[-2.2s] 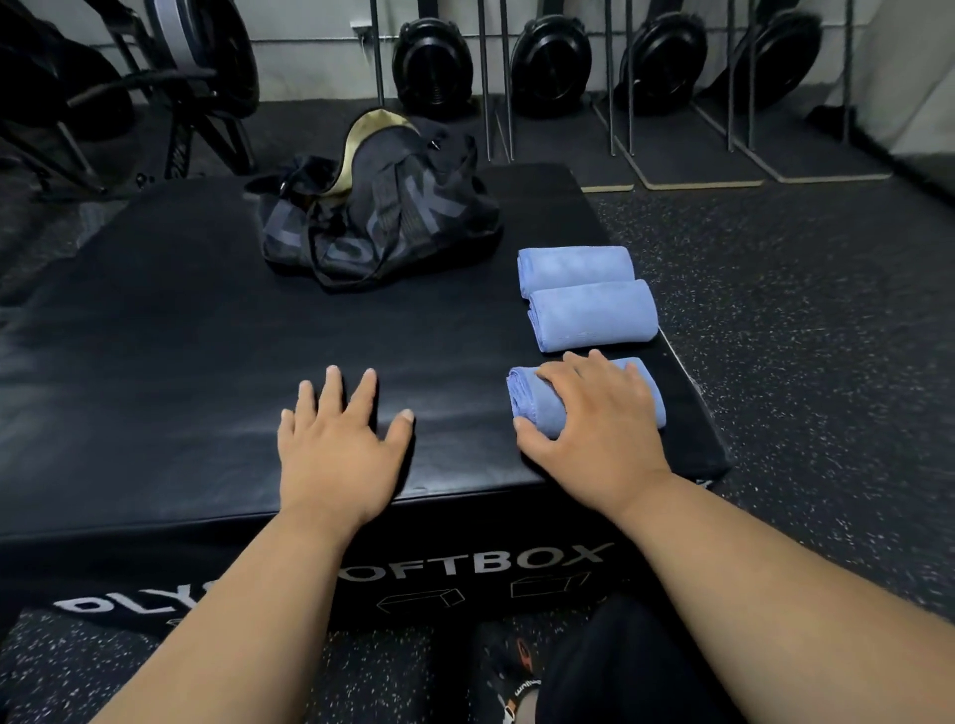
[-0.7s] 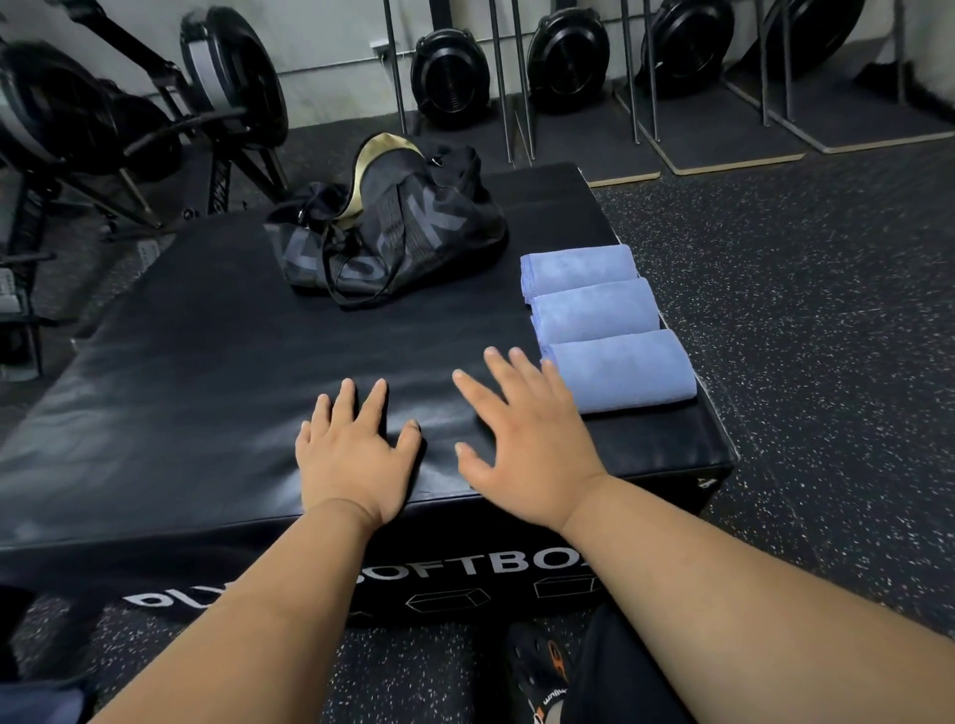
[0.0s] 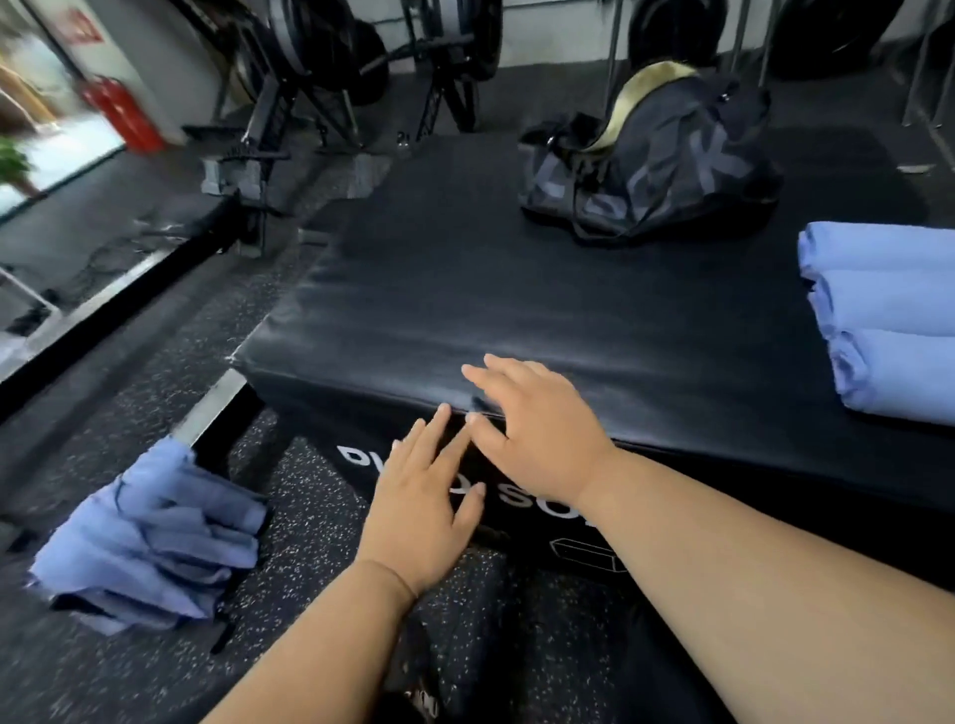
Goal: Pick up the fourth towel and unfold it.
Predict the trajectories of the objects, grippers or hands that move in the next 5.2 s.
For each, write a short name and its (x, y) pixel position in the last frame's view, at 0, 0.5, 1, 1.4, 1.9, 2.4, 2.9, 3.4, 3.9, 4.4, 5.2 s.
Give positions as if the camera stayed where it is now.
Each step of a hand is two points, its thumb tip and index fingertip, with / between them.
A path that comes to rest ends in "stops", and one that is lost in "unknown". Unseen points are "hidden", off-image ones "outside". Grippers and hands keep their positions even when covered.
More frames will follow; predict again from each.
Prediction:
blue Yoga Fitness towel: (149, 534) (149, 534) (149, 534) (149, 534) (144, 527) (89, 531) (175, 551) (361, 619) (475, 690) (477, 622) (484, 554)
left hand: (479, 483)/(466, 422) (220, 561)/(198, 567) (166, 576)/(142, 570) (174, 543)/(153, 527) (135, 539)/(130, 548) outside outside outside/(193, 519) outside/(337, 610) (312, 703)/(345, 691) (248, 646)/(237, 581)
right hand: (472, 414)/(468, 369) (308, 539)/(277, 484) (272, 530)/(249, 484) (267, 522)/(246, 480) (256, 521)/(236, 480) (232, 516)/(216, 462) (226, 538)/(221, 458) (292, 589)/(272, 589) (471, 632)/(396, 676) (515, 573)/(384, 502) (632, 542)/(563, 486)

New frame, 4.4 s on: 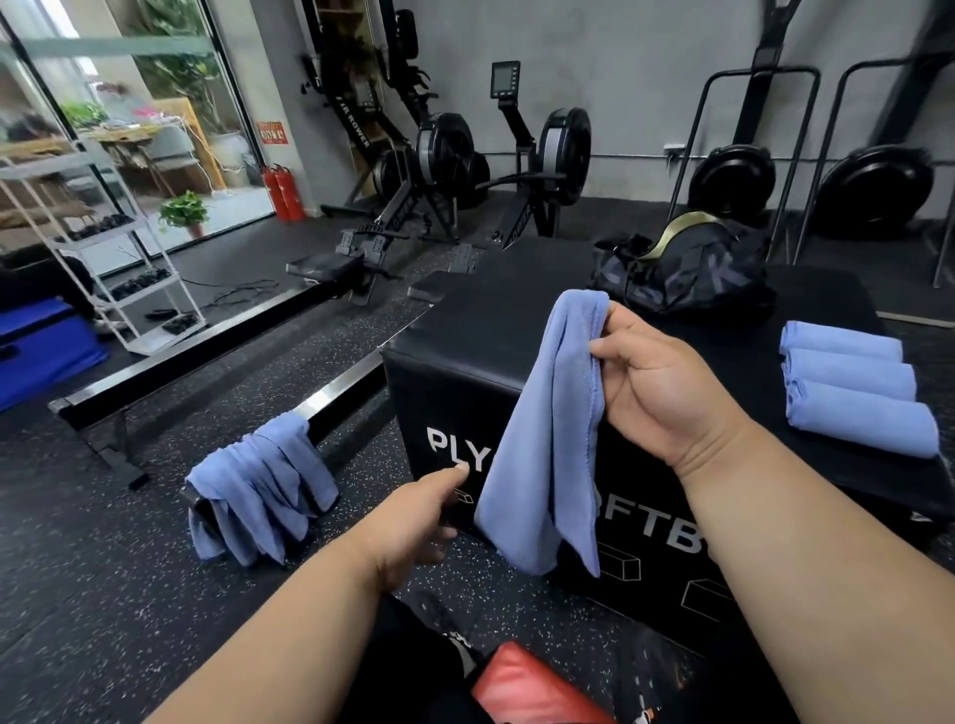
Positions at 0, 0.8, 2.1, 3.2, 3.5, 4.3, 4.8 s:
blue Yoga Fitness towel: (552, 437) (549, 443) (545, 466) (506, 466) (518, 471) (514, 472) (511, 485)
left hand: (466, 463)/(472, 480) (431, 443)/(427, 416) (436, 423)/(436, 393) (404, 396)/(416, 351) (401, 405)/(412, 357) (387, 406)/(398, 393) (399, 428)/(405, 412)
right hand: (588, 351)/(556, 315) (628, 365)/(606, 334) (628, 393)/(599, 349) (635, 390)/(609, 406) (645, 388)/(627, 398) (657, 395)/(654, 399) (657, 399)/(640, 385)

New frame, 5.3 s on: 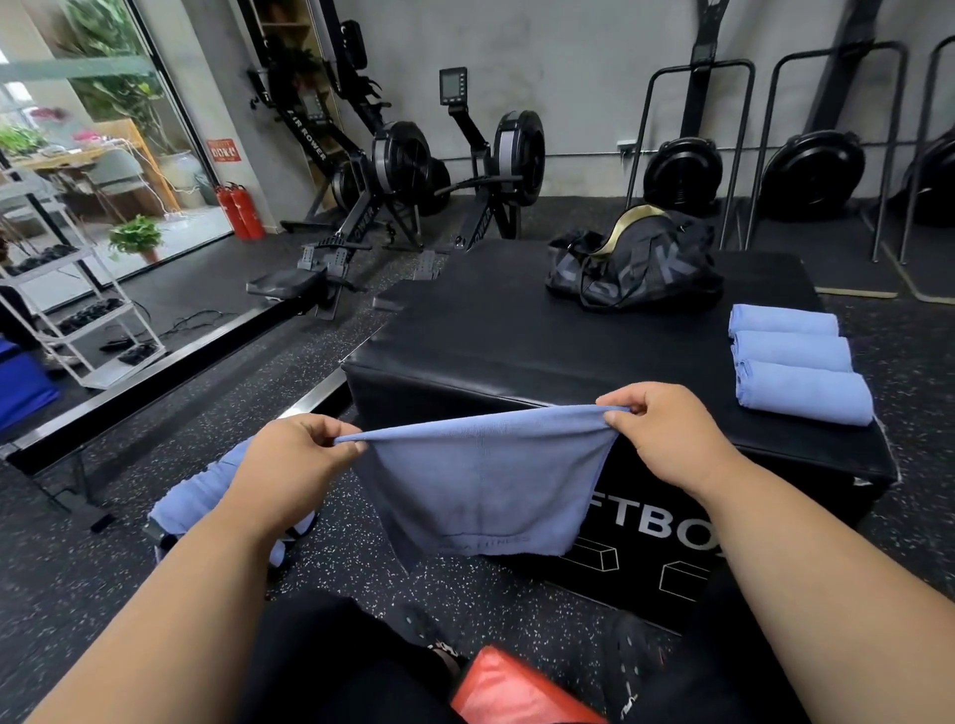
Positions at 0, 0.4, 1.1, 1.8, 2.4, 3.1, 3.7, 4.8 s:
blue Yoga Fitness towel: (480, 482) (507, 471) (530, 362) (553, 370) (548, 370) (555, 370) (557, 371) (563, 381)
left hand: (362, 443)/(364, 449) (390, 419)/(388, 421) (437, 297)/(435, 298) (475, 379)/(465, 396) (476, 401)/(476, 406) (478, 404)/(487, 411) (495, 413)/(498, 420) (496, 420)/(506, 424)
right hand: (611, 415)/(597, 408) (634, 392)/(624, 394) (644, 282)/(638, 282) (634, 378)/(630, 364) (637, 416)/(649, 415) (651, 404)/(657, 415) (646, 413)/(654, 418) (661, 385)/(657, 396)

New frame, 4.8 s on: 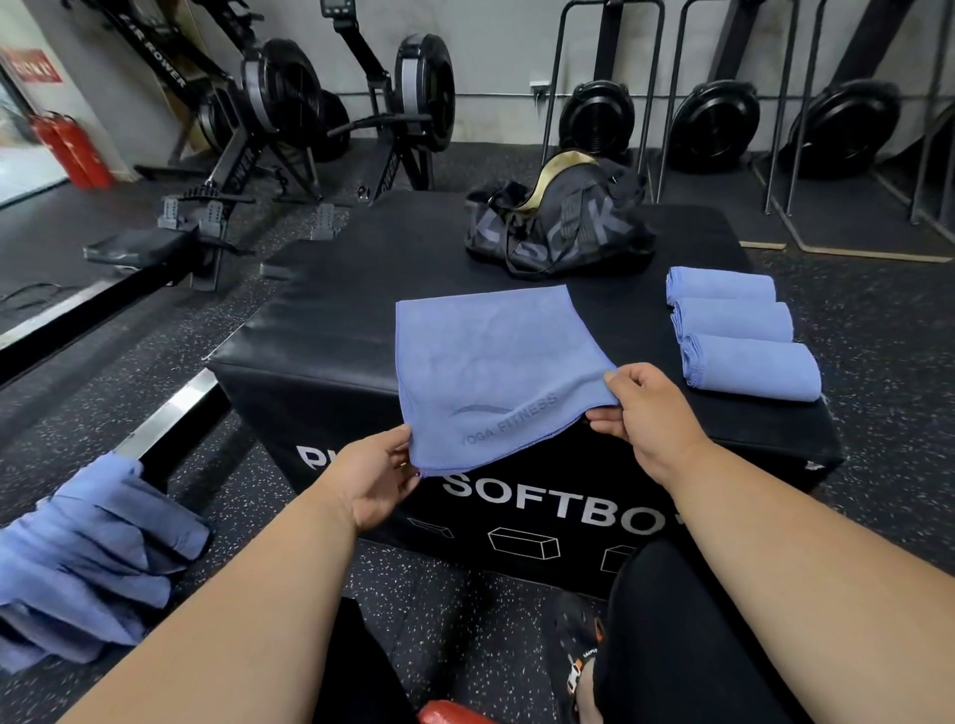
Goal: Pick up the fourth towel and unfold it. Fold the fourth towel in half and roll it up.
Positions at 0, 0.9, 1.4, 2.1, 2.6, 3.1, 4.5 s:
blue Yoga Fitness towel: (494, 373) (499, 370) (488, 381) (501, 402) (508, 389) (512, 377) (509, 354)
left hand: (415, 428)/(427, 431) (404, 427)/(411, 432) (383, 429)/(387, 432) (380, 455)/(384, 432) (342, 313)/(352, 309) (345, 211)/(346, 212) (442, 391)/(445, 369)
right hand: (609, 372)/(604, 384) (621, 381)/(618, 391) (613, 413)/(612, 419) (637, 411)/(615, 390) (672, 302)/(661, 295) (659, 217)/(655, 206) (574, 378)/(566, 364)

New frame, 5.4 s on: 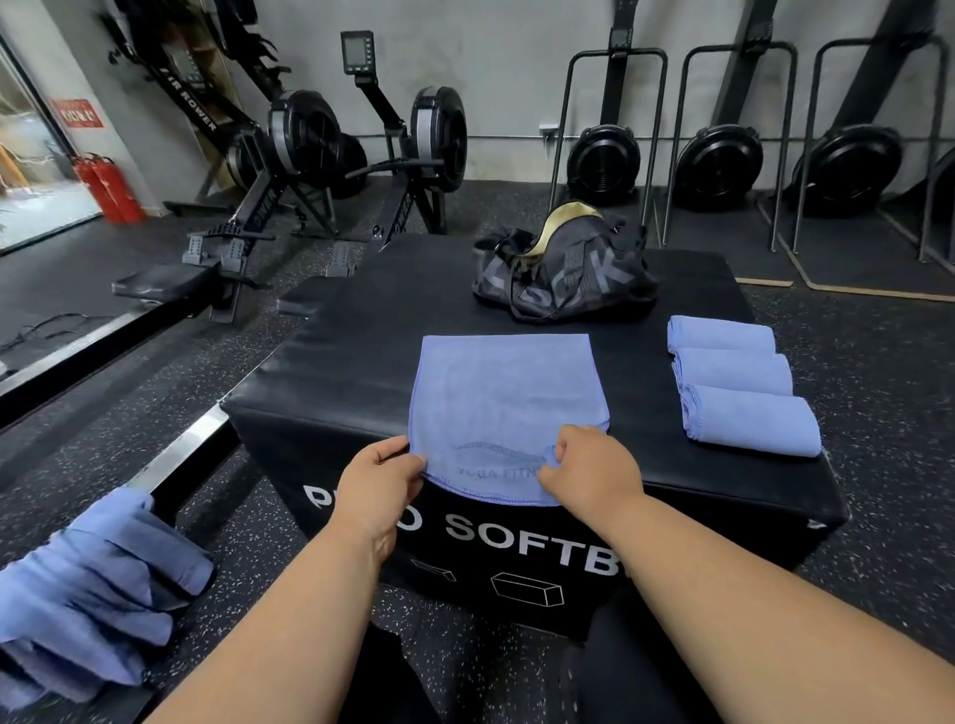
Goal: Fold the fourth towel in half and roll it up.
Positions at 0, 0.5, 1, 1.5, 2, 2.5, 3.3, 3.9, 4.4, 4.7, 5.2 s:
blue Yoga Fitness towel: (506, 409) (486, 403) (476, 397) (475, 400) (467, 431) (447, 435) (406, 441) (405, 443) (397, 447) (397, 447) (386, 427)
left hand: (424, 461)/(419, 441) (440, 449)/(433, 428) (435, 454)/(429, 431) (441, 462)/(433, 447) (409, 467)/(413, 456) (352, 475)/(375, 469) (315, 489)/(329, 480) (318, 502)/(330, 491) (301, 494)/(300, 505) (296, 493)/(296, 502) (267, 466)/(273, 477)
right hand: (548, 465)/(566, 463) (495, 456)/(502, 456) (448, 468)/(455, 469) (444, 483)/(445, 488) (535, 421)/(525, 403) (547, 385)/(548, 395) (428, 348)/(435, 355) (434, 352)/(437, 357) (435, 358)/(446, 355) (434, 358)/(441, 359) (463, 333)/(466, 338)

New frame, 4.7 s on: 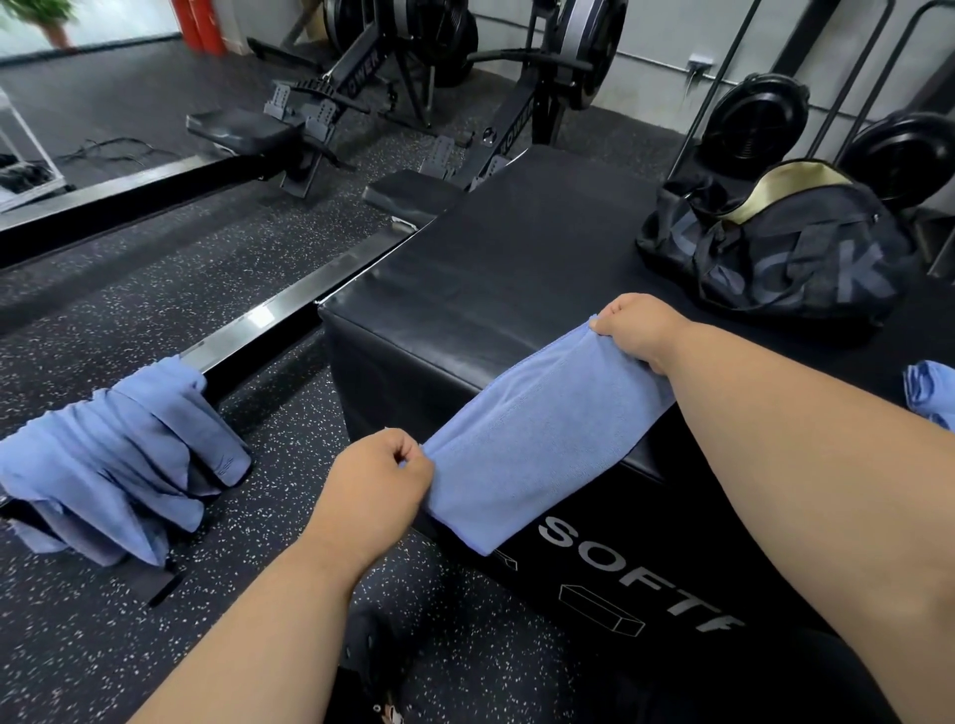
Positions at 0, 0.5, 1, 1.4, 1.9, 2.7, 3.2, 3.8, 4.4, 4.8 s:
blue Yoga Fitness towel: (540, 434) (559, 419) (873, 565) outside outside (768, 490) (754, 486) (749, 487) stops
left hand: (411, 463)/(411, 477) (397, 429)/(406, 449) (569, 466)/(592, 486) (683, 486)/(708, 512) (707, 419)/(739, 437) (638, 422)/(628, 389) (620, 413)/(616, 384) (622, 409)/(621, 403) (617, 398)/(623, 401) (618, 394)/(621, 385)
right hand: (596, 326)/(611, 332) (684, 313)/(688, 323) outside outside outside (936, 494)/(927, 468) (923, 473)/(907, 449) (912, 491)/(903, 455) (894, 462)/(895, 434) (898, 461)/(899, 436)

